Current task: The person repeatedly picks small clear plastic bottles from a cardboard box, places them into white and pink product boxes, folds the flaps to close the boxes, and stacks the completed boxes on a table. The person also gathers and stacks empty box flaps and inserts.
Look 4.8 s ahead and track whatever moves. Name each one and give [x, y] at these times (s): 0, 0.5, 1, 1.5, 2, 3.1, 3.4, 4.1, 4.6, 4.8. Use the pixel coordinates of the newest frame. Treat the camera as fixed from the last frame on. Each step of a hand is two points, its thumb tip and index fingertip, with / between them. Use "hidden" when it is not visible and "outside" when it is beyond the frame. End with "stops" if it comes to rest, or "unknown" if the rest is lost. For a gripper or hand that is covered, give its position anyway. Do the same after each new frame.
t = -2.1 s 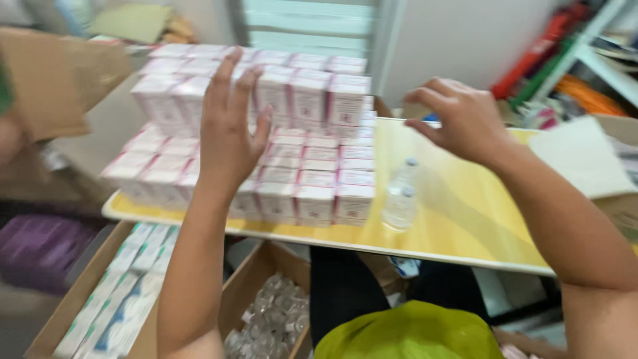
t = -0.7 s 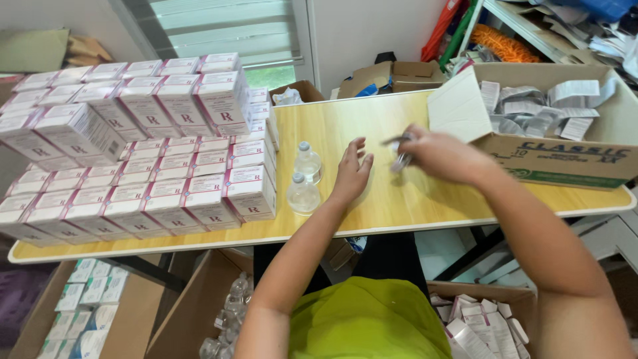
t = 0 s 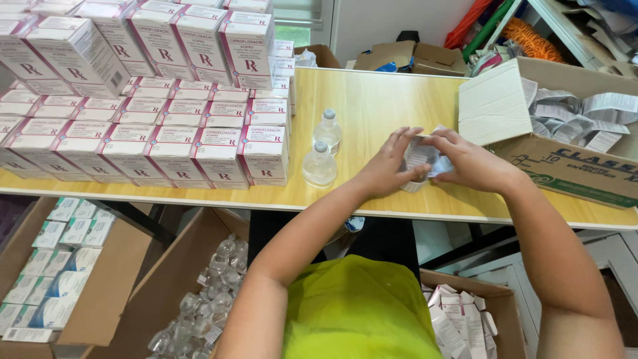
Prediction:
left hand: [424, 169]/[416, 129] [400, 163]/[407, 127] [421, 170]/[410, 134] [422, 170]/[412, 152] [422, 166]/[413, 152] [404, 200]/[402, 182] [486, 256]/[491, 236] [502, 315]/[505, 300] [510, 318]/[513, 304] [512, 314]/[512, 302]
right hand: [434, 182]/[421, 145] [424, 188]/[408, 150] [510, 123]/[514, 118] [502, 141]/[502, 133] [539, 109]/[536, 106] [427, 179]/[428, 172] [557, 256]/[560, 248] [438, 335]/[458, 313] [429, 324]/[437, 323] [436, 329]/[442, 321]

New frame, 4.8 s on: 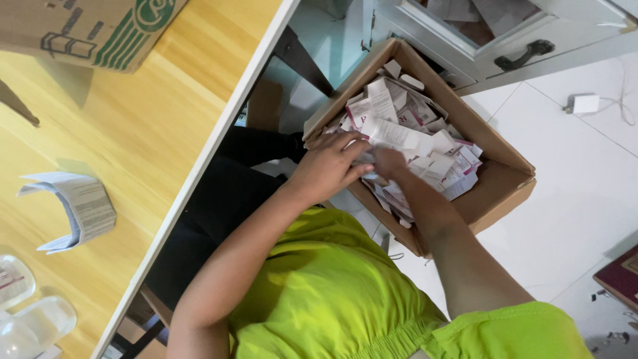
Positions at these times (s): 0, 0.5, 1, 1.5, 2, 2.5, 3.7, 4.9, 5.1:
stack of flat white and pink cartons: [397, 140] [415, 105] [423, 128] [363, 122] [309, 138] [227, 144] [258, 131] [295, 138] [258, 152]
small bunch of flat white and pink cartons: hidden hidden hidden [424, 186] [426, 169] [484, 115] [404, 169] [394, 155] [388, 146]
left hand: [371, 168]/[366, 146] [364, 164]/[357, 130] [416, 158]/[423, 127] [376, 134]/[382, 119] [353, 134]/[356, 115] [323, 121]/[318, 103] [369, 126]/[371, 112] [375, 141]/[378, 121] [366, 129]/[367, 110]
right hand: [369, 167]/[370, 152] [448, 120]/[452, 107] [476, 142]/[482, 128] [421, 163]/[431, 141] [434, 159]/[435, 128] [503, 131]/[524, 90] [440, 161]/[431, 116] [410, 126]/[428, 70] [445, 139]/[420, 83]

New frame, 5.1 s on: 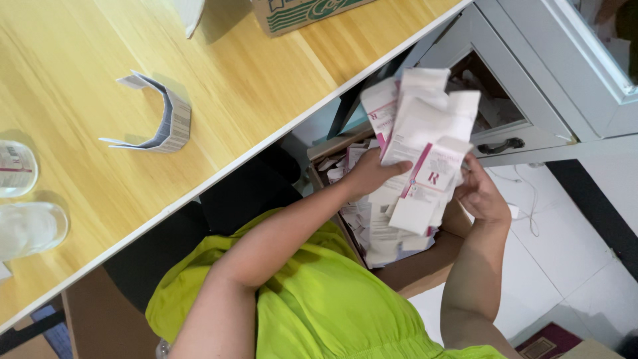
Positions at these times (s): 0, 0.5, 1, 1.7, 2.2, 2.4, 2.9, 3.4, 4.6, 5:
stack of flat white and pink cartons: [417, 130] [410, 128] [425, 144] [367, 148] [352, 192] [349, 192] [358, 173] [376, 156] [379, 169] [383, 161]
single white and pink Rx carton: hidden [425, 215] [426, 184] [362, 173] [323, 179] [321, 175] [344, 179] [366, 180] [371, 186] [367, 179]
left hand: [409, 166]/[411, 154] [394, 159]/[391, 147] [411, 166]/[415, 161] [336, 186]/[343, 147] [309, 185]/[337, 149] [308, 176]/[333, 147] [316, 180]/[326, 144] [335, 180]/[338, 150] [341, 185]/[343, 147] [336, 175]/[333, 137]
right hand: [468, 195]/[456, 149] [438, 215]/[434, 206] [439, 187]/[437, 167] [459, 160]/[407, 130] [391, 203]/[411, 146] [397, 217]/[393, 182] [399, 205]/[413, 173] [456, 158]/[456, 129] [442, 158]/[450, 131] [433, 145]/[451, 139]

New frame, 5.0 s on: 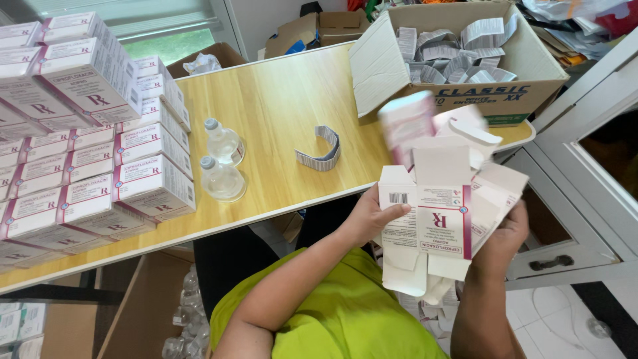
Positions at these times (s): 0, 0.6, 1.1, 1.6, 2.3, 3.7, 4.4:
stack of flat white and pink cartons: [447, 194] [427, 186] [274, 129] [301, 94] [364, 125] [223, 144] [223, 144]
single white and pink Rx carton: [429, 217] [417, 199] [316, 154] [318, 97] hidden [339, 188] [271, 129]
Classic envelope cardboard box of inserts: [464, 65] [464, 65] [464, 65] [468, 65] [474, 70] [429, 76] [429, 76]
left hand: [408, 208]/[408, 187] [399, 199]/[389, 173] [304, 168]/[254, 128] [302, 95]/[278, 74] [360, 114]/[332, 99] [254, 188]/[272, 162] [292, 167]/[221, 107]
right hand: [479, 197]/[492, 196] [476, 217]/[477, 190] [400, 148]/[408, 116] [420, 51]/[427, 46] [404, 112]/[382, 90] [362, 217]/[365, 230] [315, 170]/[319, 166]

